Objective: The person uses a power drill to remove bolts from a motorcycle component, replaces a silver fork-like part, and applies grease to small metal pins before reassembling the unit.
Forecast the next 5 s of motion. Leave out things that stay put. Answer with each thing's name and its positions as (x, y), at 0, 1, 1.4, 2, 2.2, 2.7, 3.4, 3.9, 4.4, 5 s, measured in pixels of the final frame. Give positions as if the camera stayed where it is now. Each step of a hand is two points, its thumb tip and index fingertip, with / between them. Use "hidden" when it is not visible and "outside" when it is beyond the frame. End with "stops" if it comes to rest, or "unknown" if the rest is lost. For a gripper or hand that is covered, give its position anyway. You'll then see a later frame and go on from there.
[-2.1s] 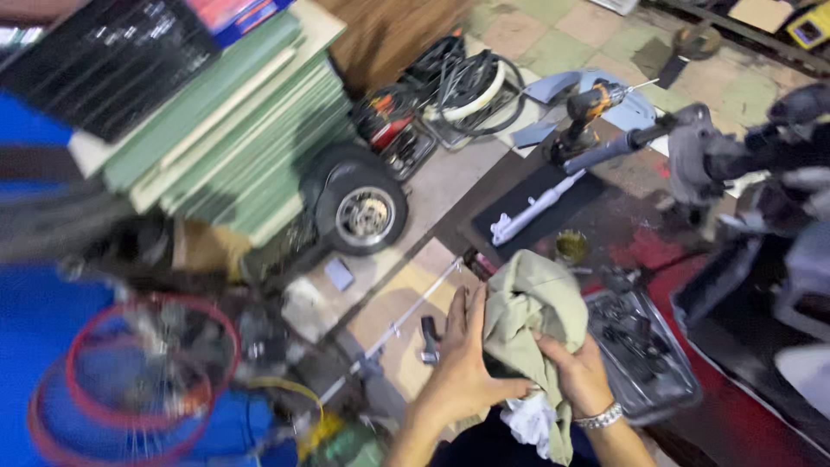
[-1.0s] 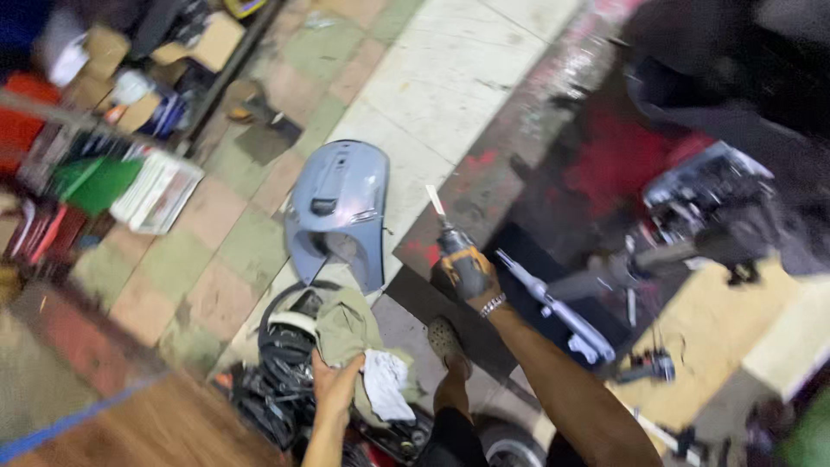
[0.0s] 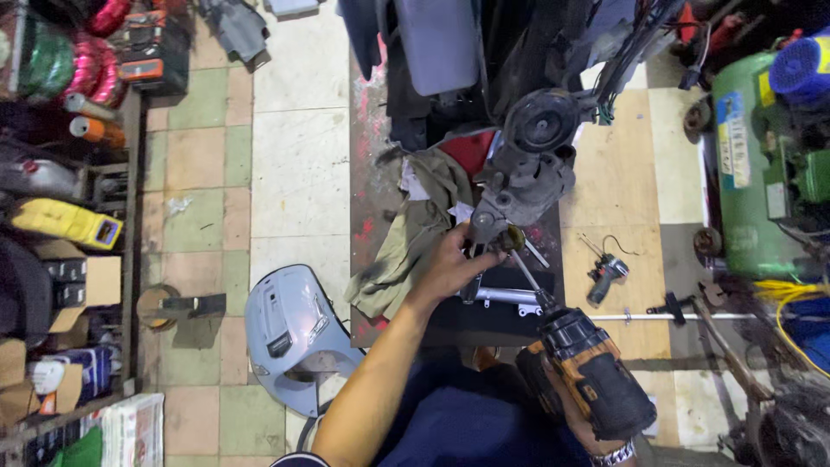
orange and black power drill: (586, 370) (556, 363) (539, 359) (531, 346) (537, 347) (536, 348) (539, 347) (544, 346) (557, 351) (543, 360)
left hand: (499, 261)/(496, 231) (504, 257)/(501, 244) (500, 257)/(495, 241) (497, 252)/(493, 238) (498, 252)/(495, 238) (498, 255)/(497, 242) (497, 252)/(495, 235) (499, 251)/(497, 235) (488, 244)/(492, 232) (489, 248)/(487, 230)
right hand: (553, 370)/(559, 347) (537, 374)/(550, 349) (536, 367)/(556, 335) (520, 362)/(535, 337) (516, 362)/(529, 340) (522, 362)/(536, 334) (523, 360)/(538, 336) (524, 361)/(539, 339) (530, 360)/(540, 339) (521, 369)/(527, 349)

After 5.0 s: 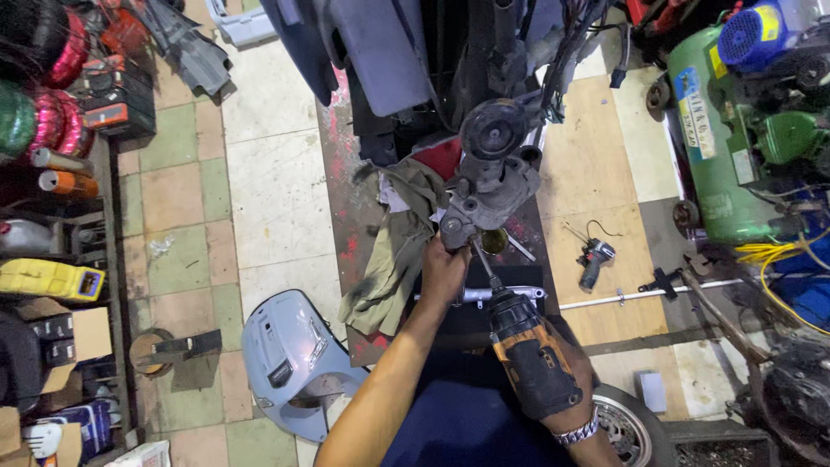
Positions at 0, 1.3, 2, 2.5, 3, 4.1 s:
orange and black power drill: (530, 353) (545, 348) (539, 375) (534, 360) (528, 369) (521, 360)
left hand: (471, 242)/(467, 224) (482, 245)/(501, 257) (494, 281)/(510, 300) (492, 265)/(506, 282) (455, 259)/(436, 231) (466, 249)/(458, 220)
right hand: (518, 358)/(520, 338) (526, 356)/(527, 335) (521, 378)/(520, 363) (518, 368)/(519, 352) (528, 364)/(542, 332) (511, 361)/(529, 326)

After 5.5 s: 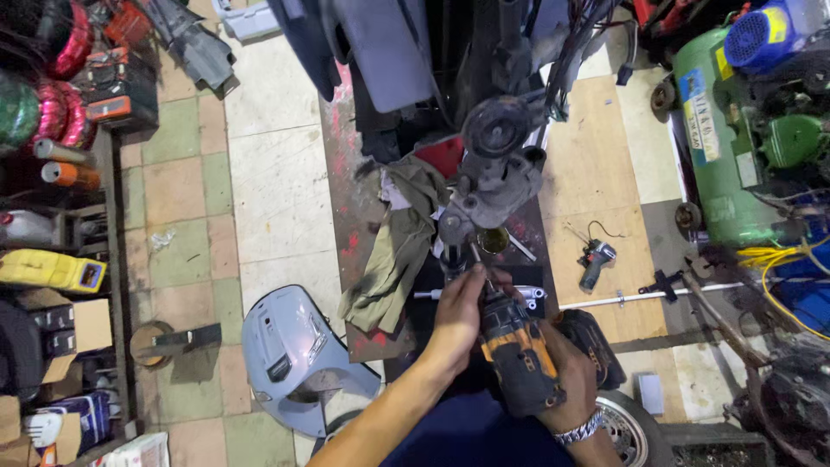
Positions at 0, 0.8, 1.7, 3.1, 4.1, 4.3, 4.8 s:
orange and black power drill: (517, 350) (509, 345) (526, 390) (406, 342) (436, 324) stops
silver fork leg: (525, 293) (525, 293) (525, 293) (525, 293) (595, 190) (577, 193) (697, 210)
left hand: (477, 273)/(499, 284) (474, 258)/(494, 274) (482, 313)/(505, 332) (412, 333)/(372, 329) (500, 316)/(488, 312) (509, 336)/(503, 334) (529, 324)/(516, 326)
right hand: (511, 361)/(528, 328) (512, 361)/(529, 321) (511, 391)/(507, 375) (500, 371)/(499, 357) (523, 309)/(511, 282) (516, 307)/(503, 286) (649, 353)/(626, 348)

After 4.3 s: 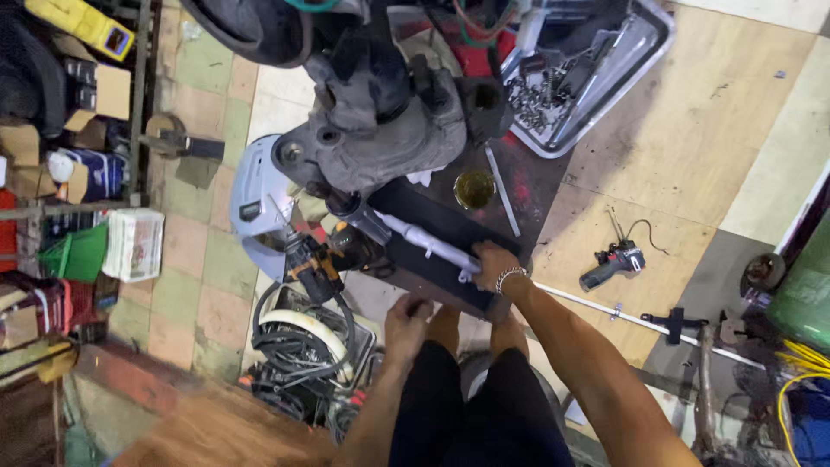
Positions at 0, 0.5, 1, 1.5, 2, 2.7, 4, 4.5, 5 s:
silver fork leg: (433, 245) (540, 378) (598, 368) (629, 414) (568, 385) (549, 322) (507, 287) (531, 306) (559, 327)
thin metal rod: (502, 191) (502, 191) (504, 197) (487, 295) (390, 204) (397, 238) hidden hidden (407, 221)
left hand: (432, 310)/(431, 304) (479, 304)/(469, 297) (529, 231)/(516, 231) (471, 362)/(482, 358) (335, 283)/(337, 259) (357, 300)/(351, 271) (404, 290)/(407, 284) (406, 303)/(406, 288) (380, 295)/(369, 250)
right hand: (473, 281)/(476, 253) (542, 417)/(532, 394) (552, 373)/(569, 378) (567, 354)/(585, 364) (528, 315)/(546, 323) (500, 280)/(519, 289) (484, 297)/(496, 294) unknown

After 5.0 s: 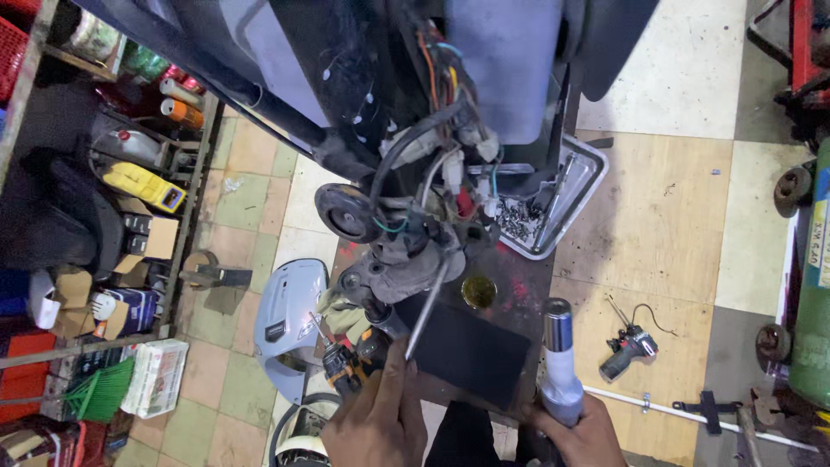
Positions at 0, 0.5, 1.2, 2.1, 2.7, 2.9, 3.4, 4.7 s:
silver fork leg: (560, 383) (562, 369) (533, 344) (513, 317) (490, 296) (476, 290) (468, 265) (482, 261)
thin metal rod: (427, 309) (469, 319) (502, 274) (520, 251) (552, 232) (565, 224) (591, 209) (557, 189)
left hand: (411, 371)/(400, 333) (431, 365)/(422, 331) (455, 346)/(436, 309) (482, 322)/(458, 287) (459, 331)/(442, 287) (511, 357)/(480, 304) (528, 346)/(494, 286) (511, 338)/(469, 280)
right hand: (531, 414)/(538, 404) (534, 402)/(537, 394) (510, 370)/(526, 373) (495, 341)/(506, 341) (476, 321)/(482, 319) (460, 310)/(465, 313) (452, 281)/(456, 269) (464, 282)/(467, 270)

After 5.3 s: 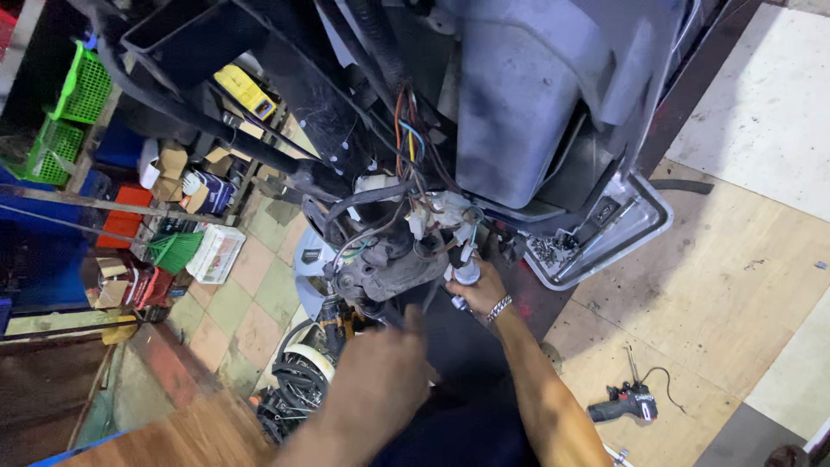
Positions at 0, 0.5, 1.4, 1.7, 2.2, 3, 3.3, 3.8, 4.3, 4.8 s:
silver fork leg: (466, 272) (467, 272) (458, 271) (449, 280) (449, 280) (449, 280) (449, 280) (454, 274) (452, 284) (450, 281)
thin metal rod: (429, 296) (428, 294) (468, 347) (437, 365) (451, 347) (465, 347) stops
left hand: (407, 356)/(406, 309) (394, 342)/(400, 298) (452, 423)/(438, 379) (434, 381)/(434, 389) (461, 366)/(460, 361) (497, 341)/(494, 338) (461, 327)/(460, 328) (443, 294)/(434, 269) (436, 272)/(435, 260) (437, 295)/(440, 290)
right hand: (448, 287)/(454, 279) (445, 278)/(452, 271) (441, 282)/(455, 260) (497, 350)/(504, 341) (536, 450)/(540, 443) (549, 362)/(549, 359) (540, 350)/(545, 343) (462, 290)/(469, 258) (474, 263)/(476, 255) (480, 270)/(482, 267)

